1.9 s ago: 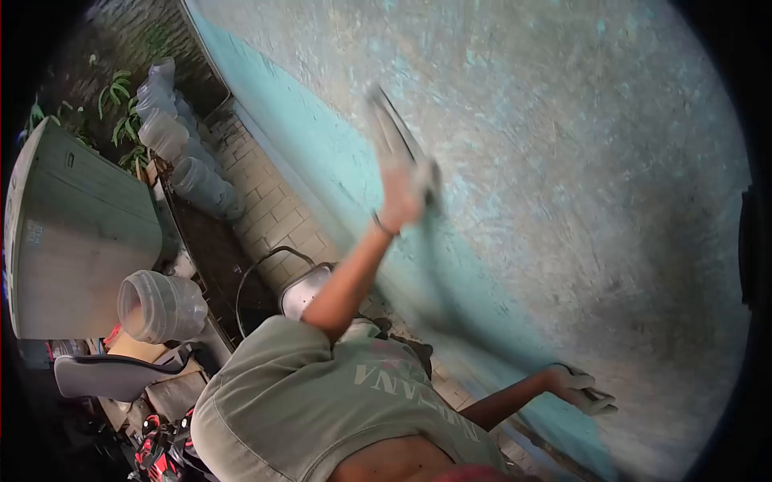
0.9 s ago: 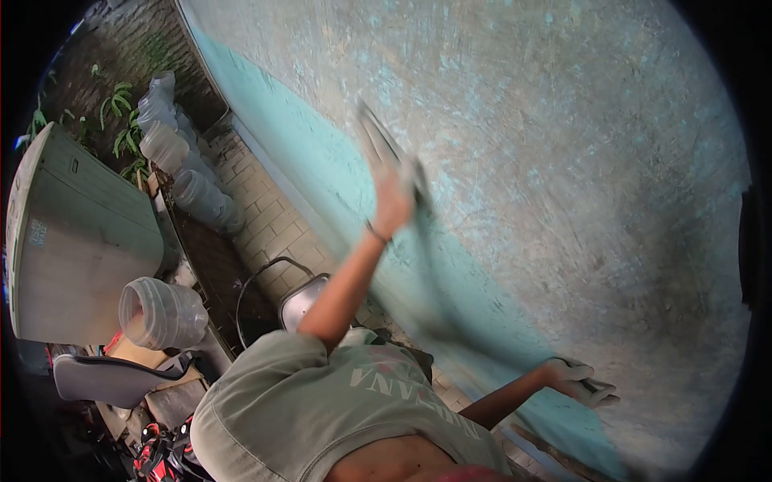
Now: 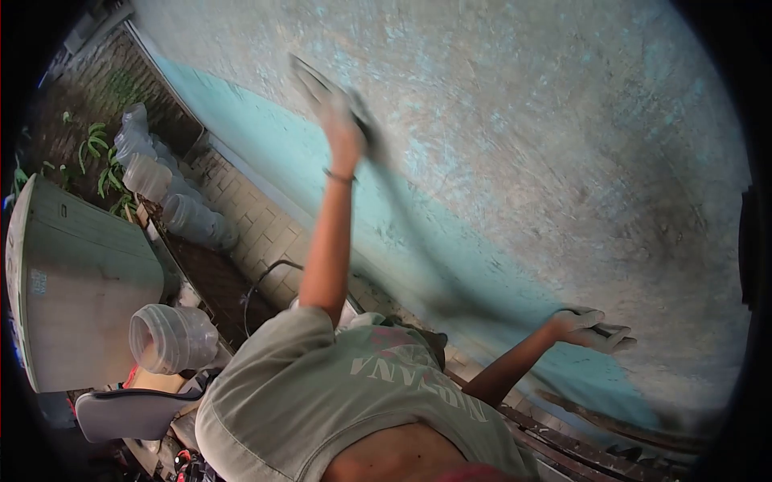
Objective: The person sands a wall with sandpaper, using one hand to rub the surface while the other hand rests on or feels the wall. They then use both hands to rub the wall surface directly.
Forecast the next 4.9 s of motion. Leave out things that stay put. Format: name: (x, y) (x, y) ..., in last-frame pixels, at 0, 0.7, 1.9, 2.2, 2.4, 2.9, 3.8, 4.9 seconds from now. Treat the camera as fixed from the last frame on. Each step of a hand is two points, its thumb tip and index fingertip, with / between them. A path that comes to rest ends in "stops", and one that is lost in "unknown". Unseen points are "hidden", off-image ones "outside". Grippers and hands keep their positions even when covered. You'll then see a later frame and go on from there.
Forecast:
gray sandpaper sheet: (326, 89) (402, 164) (343, 61) (389, 148) (344, 72) (369, 97) (369, 80) (440, 136)
left hand: (340, 94)/(303, 72) (434, 180)/(382, 134) (381, 99)/(332, 50) (414, 171)/(370, 120) (386, 107)/(329, 60) (401, 147)/(360, 81) (399, 133)/(355, 60) (442, 161)/(429, 123)

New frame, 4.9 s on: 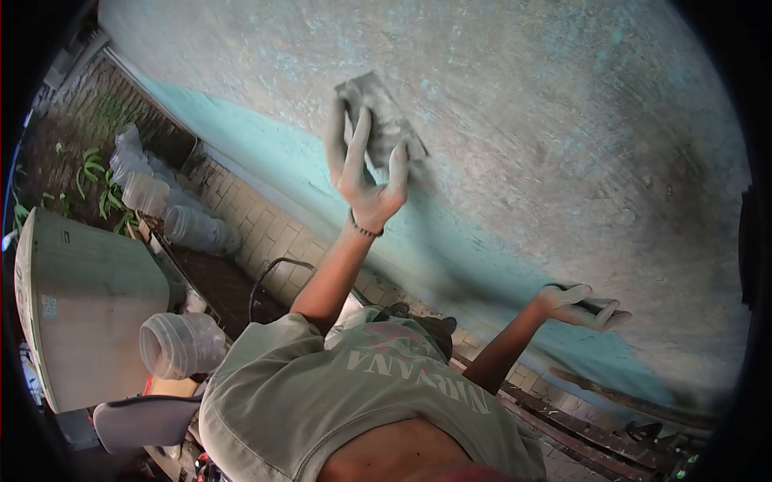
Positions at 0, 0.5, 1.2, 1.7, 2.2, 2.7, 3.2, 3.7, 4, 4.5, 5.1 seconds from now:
gray sandpaper sheet: (381, 118) (383, 162) (381, 138) (385, 165) (372, 137) (358, 123) (362, 150) (362, 153) (371, 155) (368, 158) (397, 137)
left hand: (390, 143)/(367, 107) (364, 165)/(363, 153) (420, 180)/(376, 134) (430, 197)/(377, 145) (426, 179)/(370, 120) (424, 165)/(361, 111) (422, 185)/(368, 135) (423, 182)/(362, 140) (434, 194)/(377, 147) (427, 186)/(375, 142) (446, 201)/(411, 136)

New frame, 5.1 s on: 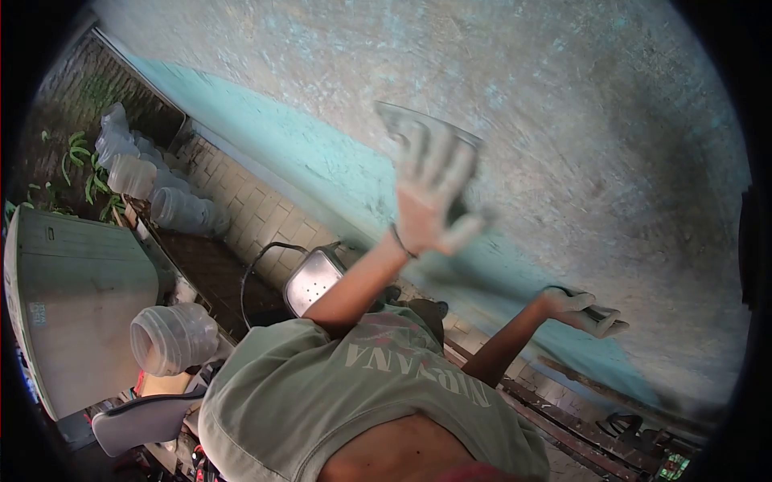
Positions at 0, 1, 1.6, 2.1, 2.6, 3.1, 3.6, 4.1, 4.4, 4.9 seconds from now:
gray sandpaper sheet: (428, 135) (424, 170) (392, 115) (370, 94) (363, 116) (409, 158) (430, 172) (422, 155) (419, 157) (422, 185)
left hand: (477, 211)/(445, 136) (473, 209)/(430, 145) (455, 160)/(402, 83) (435, 138)/(380, 66) (437, 156)/(378, 97) (472, 202)/(419, 139) (481, 219)/(451, 152) (472, 213)/(458, 155) (466, 210)/(440, 152) (462, 213)/(423, 164)

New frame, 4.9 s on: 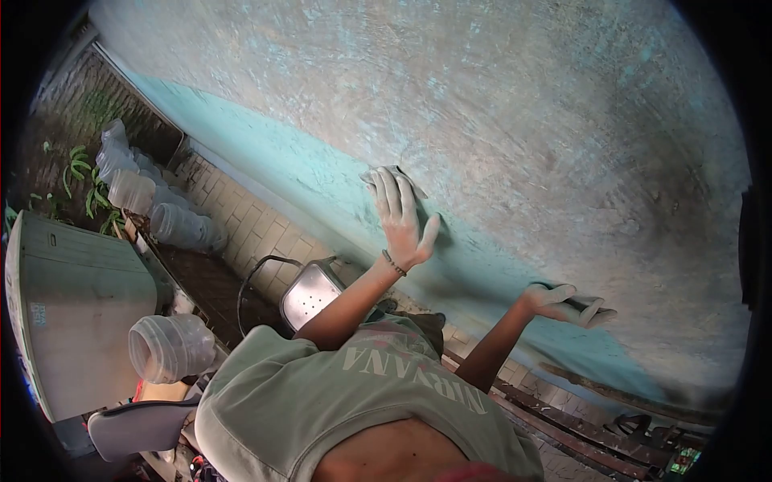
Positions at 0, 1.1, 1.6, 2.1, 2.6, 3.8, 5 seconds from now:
gray sandpaper sheet: (396, 184) (386, 118) (386, 148) (402, 191) (420, 204) (343, 96) (242, 43)
left hand: (436, 210)/(395, 165) (451, 163)/(405, 99) (444, 193)/(407, 138) (442, 223)/(417, 178) (457, 242)/(443, 197) (407, 124)/(349, 67) (366, 106)/(315, 26)

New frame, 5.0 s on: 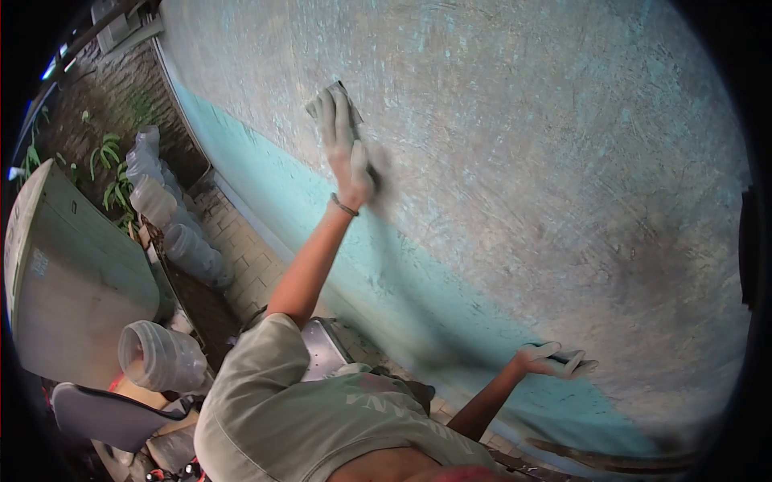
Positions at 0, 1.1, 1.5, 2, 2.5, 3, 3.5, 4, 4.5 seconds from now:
gray sandpaper sheet: (335, 110) (373, 111) (427, 78) (398, 12) (477, 72) hidden hidden hidden hidden
left hand: (416, 182)/(390, 113) (432, 172)/(399, 95) (430, 167)/(452, 93) (448, 109)/(463, 34) (472, 168)/(513, 108) unknown
right hand: (561, 344)/(585, 349) (561, 347)/(585, 352) (562, 346)/(585, 350) (562, 348)/(587, 354) (560, 352)/(586, 358) (559, 358)/(586, 361) (545, 398)/(568, 401) (569, 428)/(588, 428) (615, 423)/(631, 420)

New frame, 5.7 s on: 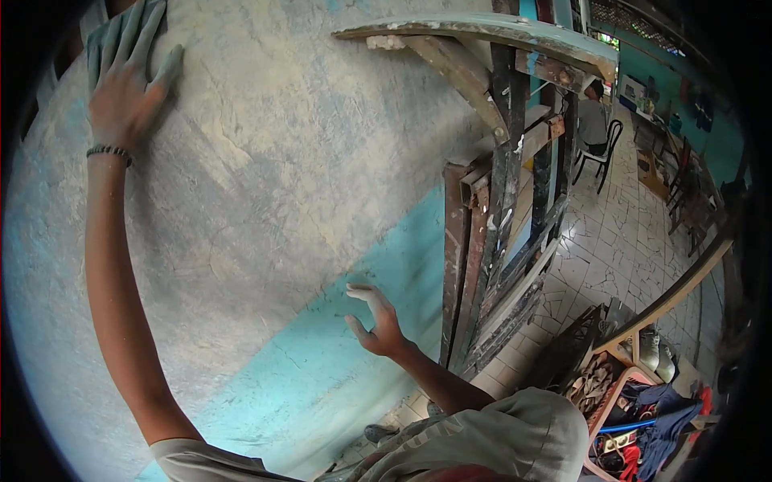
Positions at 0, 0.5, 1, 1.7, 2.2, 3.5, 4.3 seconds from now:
gray sandpaper sheet: (125, 34) (192, 237) (244, 326) (248, 331) (258, 324) (324, 237) (351, 291)
left hand: (168, 56)/(154, 16) (249, 242)/(212, 207) (278, 320)/(248, 305) (281, 323)/(247, 310) (294, 325)/(262, 306) (191, 351)/(161, 338) (197, 351)/(169, 338)
right hand: (350, 315)/(353, 294) (353, 319)/(356, 298) (354, 325)/(356, 306) (333, 329)/(334, 309) (306, 327)/(307, 306) (299, 246)/(316, 212) (326, 312)/(334, 279)

